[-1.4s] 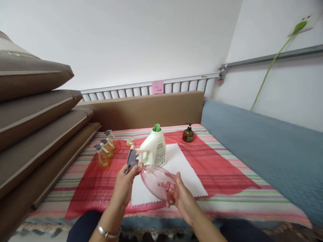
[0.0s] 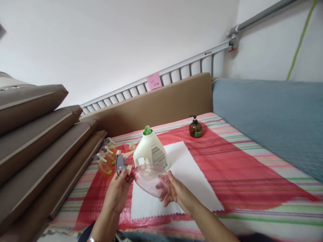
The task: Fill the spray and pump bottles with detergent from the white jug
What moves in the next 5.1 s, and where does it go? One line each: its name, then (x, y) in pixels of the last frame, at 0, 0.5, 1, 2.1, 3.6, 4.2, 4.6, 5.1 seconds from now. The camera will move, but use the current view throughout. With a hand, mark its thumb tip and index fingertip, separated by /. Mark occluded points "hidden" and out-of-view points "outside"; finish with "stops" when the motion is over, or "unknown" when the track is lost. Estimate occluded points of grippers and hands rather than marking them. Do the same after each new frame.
pink spray bottle: (148, 179) (153, 179) (152, 181) (150, 179) (145, 188) (156, 192) (154, 199) (153, 196)
left hand: (127, 169)/(126, 170) (131, 170)/(131, 171) (131, 169)/(132, 170) (128, 171)/(129, 173) (124, 173)/(125, 175) (150, 185)/(148, 178) (155, 186)/(152, 179) (156, 187)/(152, 178)
right hand: (168, 170)/(157, 176) (167, 183)/(166, 165) (168, 189)/(167, 167) (164, 198)/(165, 167) (158, 200)/(159, 177) (169, 195)/(166, 178) (150, 185)/(143, 177) (150, 179)/(151, 176)

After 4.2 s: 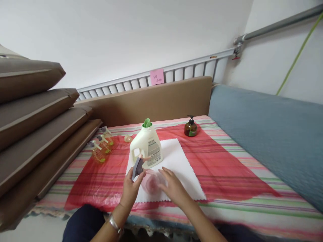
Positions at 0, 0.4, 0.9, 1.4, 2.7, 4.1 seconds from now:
pink spray bottle: (149, 180) (147, 185) (146, 183) (148, 182) (144, 186) (142, 187)
left hand: (145, 173)/(143, 167) (149, 174)/(147, 168) (149, 175)/(146, 167) (150, 176)/(146, 168) (149, 177)/(149, 167) (147, 180)/(150, 170)
right hand: (161, 184)/(159, 169) (145, 172)/(139, 165) (145, 167)/(146, 165) (147, 168)/(148, 167) (145, 170)/(147, 168) (145, 171)/(147, 169)

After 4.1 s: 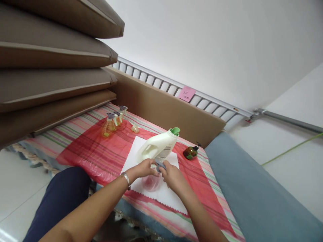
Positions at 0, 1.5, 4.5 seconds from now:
pink spray bottle: (152, 179) (92, 131) (104, 135)
dark green pump bottle: (190, 153) (190, 153) (177, 183)
black pump head with tube: (196, 147) (196, 147) (190, 176)
left hand: (160, 176)/(164, 169) (93, 145)/(90, 137) (140, 171)/(141, 159)
right hand: (162, 168)/(161, 167) (96, 122)/(100, 123) (179, 181)/(176, 174)

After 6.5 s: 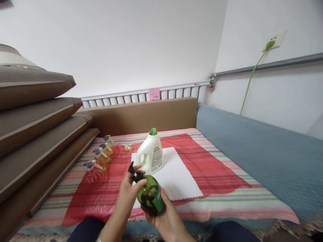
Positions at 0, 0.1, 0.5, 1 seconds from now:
black pump head with tube: (136, 174) (138, 173) (137, 175) (108, 168)
left hand: (144, 179)/(141, 166) (144, 180)/(142, 166) (141, 177)/(140, 170) (115, 167)/(113, 162)

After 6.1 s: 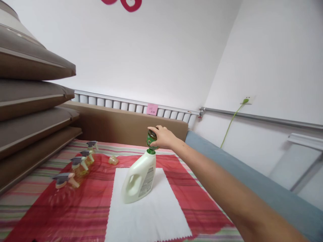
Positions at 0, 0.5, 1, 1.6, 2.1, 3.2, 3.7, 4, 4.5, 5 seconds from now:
dark green pump bottle: (152, 138) (152, 138) (161, 139) (154, 216) (154, 215) (149, 218) (147, 218) (147, 214) (147, 221) (142, 241)
black pump head with tube: hidden hidden outside (137, 176) (176, 191) (174, 195) (167, 194) (151, 191) (161, 200) (144, 209)
right hand: (152, 145)/(149, 128) (151, 145)/(148, 128) (162, 142)/(166, 129) (164, 207)/(152, 210) (165, 206)/(148, 211) (165, 210)/(145, 214) (162, 211)/(146, 210) (162, 210)/(150, 207) (159, 213)/(145, 214) (152, 220)/outside

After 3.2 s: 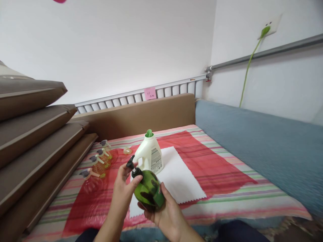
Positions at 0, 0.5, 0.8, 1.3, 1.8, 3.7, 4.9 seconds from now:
dark green pump bottle: (149, 190) (148, 190) (149, 188) (147, 193) (146, 207) (117, 166) (117, 166)
black pump head with tube: (134, 169) (131, 170) (133, 170) (126, 176) (127, 185) (114, 155) (114, 155)
left hand: (139, 175)/(132, 166) (137, 177)/(131, 168) (131, 177)/(127, 172) (136, 183)/(135, 170) (137, 194)/(139, 183) (125, 186)/(127, 196) (117, 171)/(125, 190)
right hand: (161, 182)/(145, 187) (159, 183)/(147, 185) (160, 182)/(151, 182) (158, 185)/(146, 187) (155, 191)/(136, 210) unknown

